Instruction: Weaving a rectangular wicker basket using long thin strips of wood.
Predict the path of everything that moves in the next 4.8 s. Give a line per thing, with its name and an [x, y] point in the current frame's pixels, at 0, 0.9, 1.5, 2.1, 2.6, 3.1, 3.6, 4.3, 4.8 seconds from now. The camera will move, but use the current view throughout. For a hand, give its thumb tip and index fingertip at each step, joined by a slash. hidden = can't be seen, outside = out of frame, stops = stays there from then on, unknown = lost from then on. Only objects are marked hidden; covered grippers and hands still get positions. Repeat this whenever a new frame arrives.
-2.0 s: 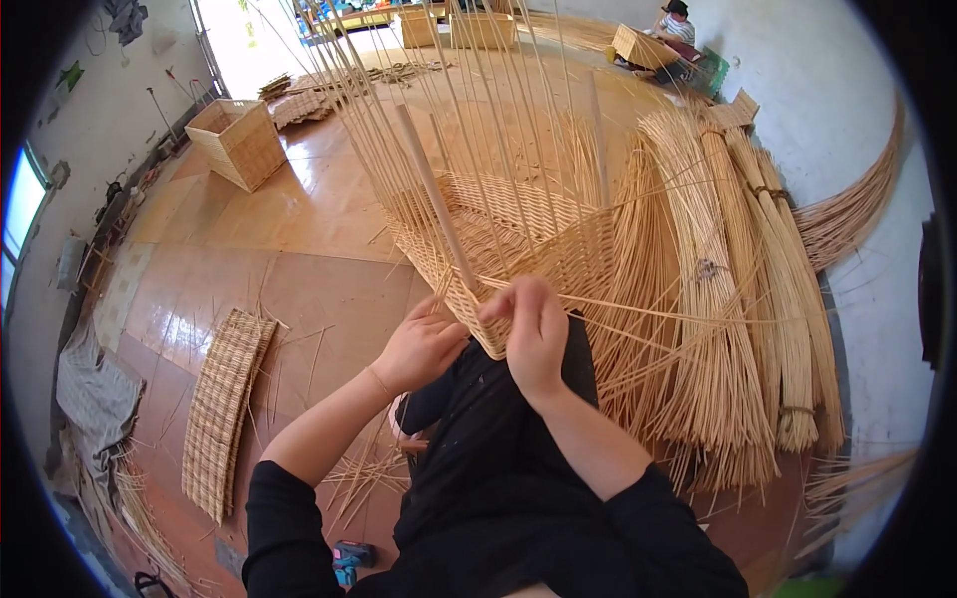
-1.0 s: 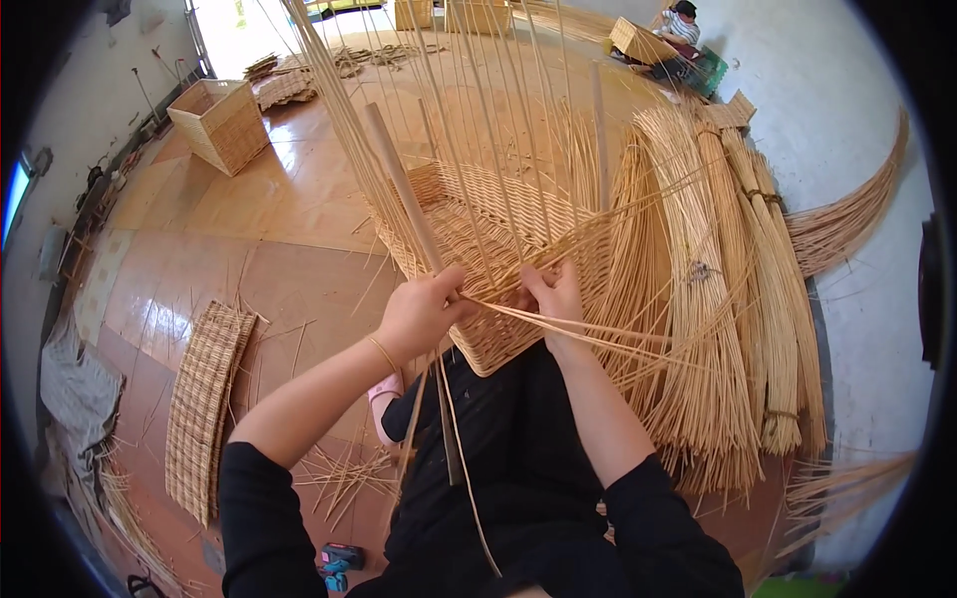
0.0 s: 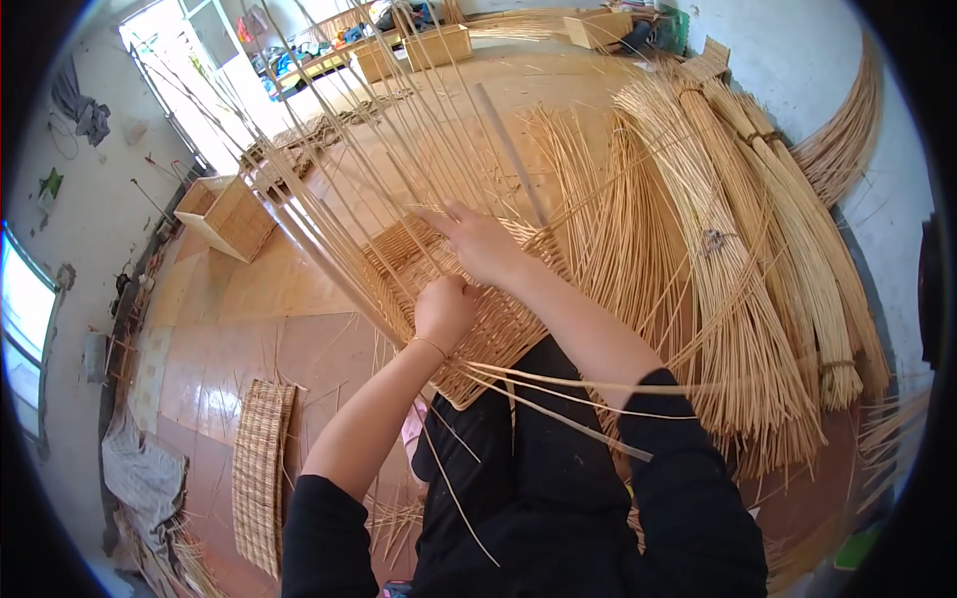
unfinished rectangular wicker basket: [467, 299] [469, 293] [448, 295] [430, 297] [456, 287] [455, 299] [457, 299] [465, 301] [466, 301]
left hand: [472, 289]/[466, 296] [506, 255]/[499, 256] [429, 371]/[419, 372] [408, 368]/[406, 371] [413, 330]/[418, 294] [407, 302]/[406, 282] [377, 307]/[368, 298] [440, 331]/[433, 320] [496, 272]/[483, 278]
right hand: [449, 227]/[441, 204] [544, 234]/[548, 198] [482, 370]/[470, 349] [427, 358]/[438, 327] [427, 342]/[424, 323] [428, 306]/[428, 272] [495, 340]/[480, 339] [480, 234]/[479, 198] [504, 221]/[508, 182]

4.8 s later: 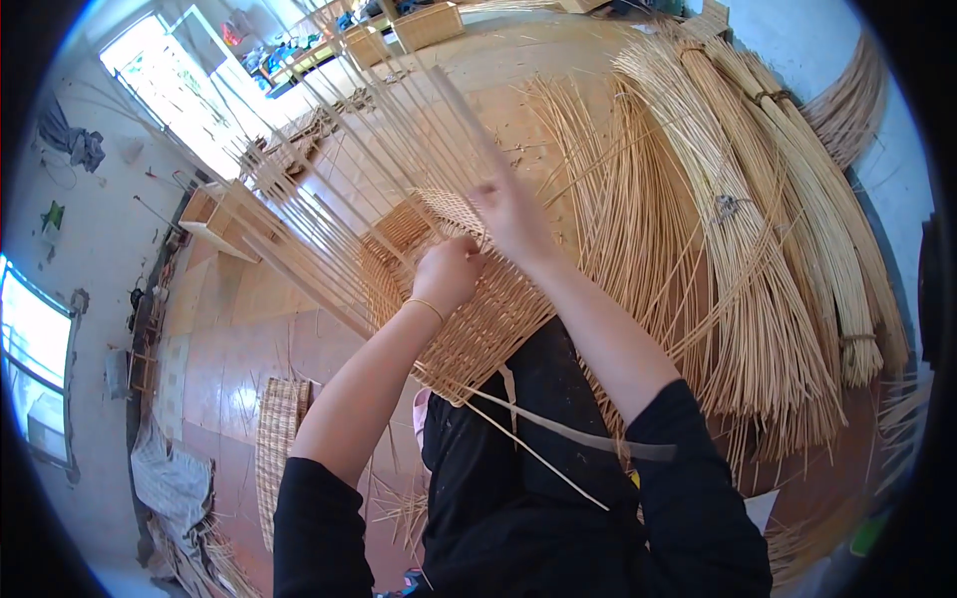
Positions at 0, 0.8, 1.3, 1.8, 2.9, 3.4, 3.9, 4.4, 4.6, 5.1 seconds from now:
unfinished rectangular wicker basket: [456, 292] [440, 284] [447, 291] [452, 295] [449, 293] [443, 291] [451, 293] [446, 287] [439, 285] [433, 291]
left hand: [485, 259]/[474, 265] [387, 366]/[378, 356] [412, 360]/[402, 355] [403, 358]/[406, 345] [395, 334]/[389, 326] [411, 337]/[426, 309] [441, 321]/[439, 317] [392, 344]/[387, 332] [407, 353]/[403, 324] [431, 347]/[424, 329]
right hand: [489, 203]/[489, 162] [411, 394]/[403, 381] [465, 318]/[469, 312] [421, 253]/[417, 213] [439, 358]/[438, 336] [451, 352]/[448, 341] [441, 262]/[428, 231] [449, 368]/[446, 352] [432, 374]/[423, 358] [466, 298]/[470, 279]

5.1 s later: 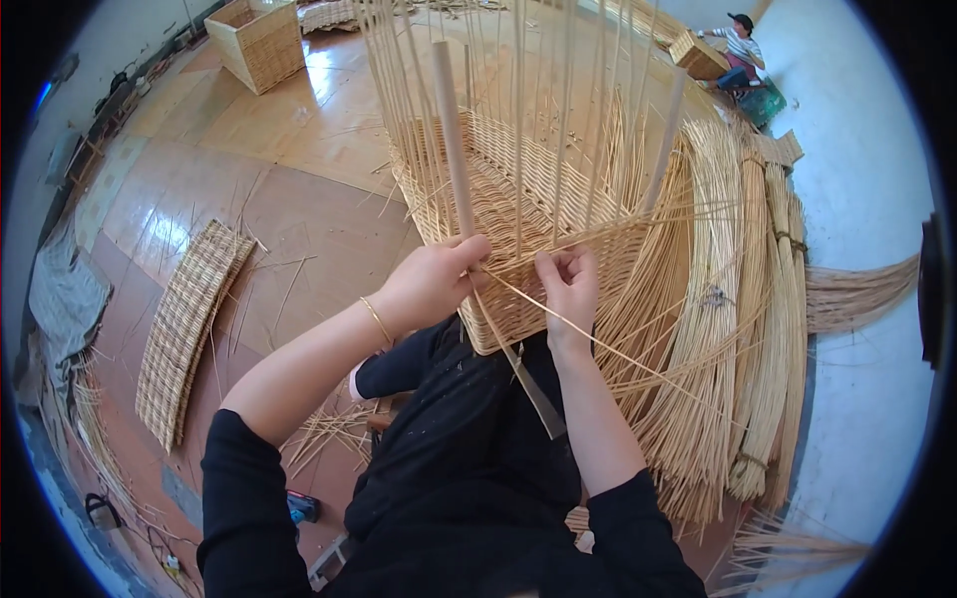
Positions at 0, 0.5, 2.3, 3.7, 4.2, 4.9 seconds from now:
unfinished rectangular wicker basket: [511, 227] [499, 222] [490, 217] [524, 211] [542, 202] [536, 202]
left hand: [480, 282]/[483, 260] [480, 289]/[498, 268] [424, 345]/[424, 343] [453, 258]/[443, 252] [456, 246]/[443, 238] [494, 213]/[490, 201]
right hand: [538, 253]/[549, 237] [563, 257]/[568, 238] [531, 214]/[511, 217] [497, 247]/[496, 242] [496, 147]/[510, 107] [552, 153]/[565, 138]

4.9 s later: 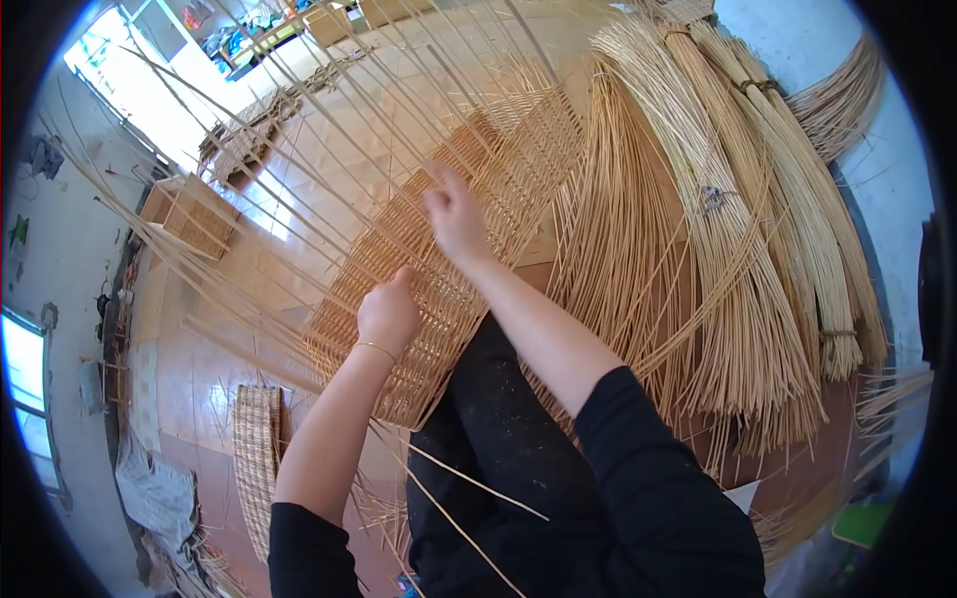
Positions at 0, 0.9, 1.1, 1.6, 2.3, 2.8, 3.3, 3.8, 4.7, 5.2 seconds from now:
unfinished rectangular wicker basket: [441, 254] [405, 305] [405, 291] [385, 295] [388, 292] [393, 295] [374, 320] [366, 326] [367, 314] [380, 302]
left hand: [409, 291]/[404, 278] [403, 363]/[409, 342] [418, 367]/[411, 348] [385, 372]/[370, 362] [444, 339]/[387, 303] [433, 345]/[411, 310] [392, 393]/[395, 403] [388, 394]/[377, 384] [354, 363]/[348, 358] [375, 362]/[384, 335]
right hand: [424, 201]/[430, 175] [434, 372]/[435, 359] [448, 342]/[449, 332] [331, 286]/[301, 243] [424, 263]/[423, 258] [448, 278]/[446, 277] [447, 358]/[426, 344] [385, 388]/[382, 365] [393, 373]/[385, 357] [417, 372]/[426, 361]

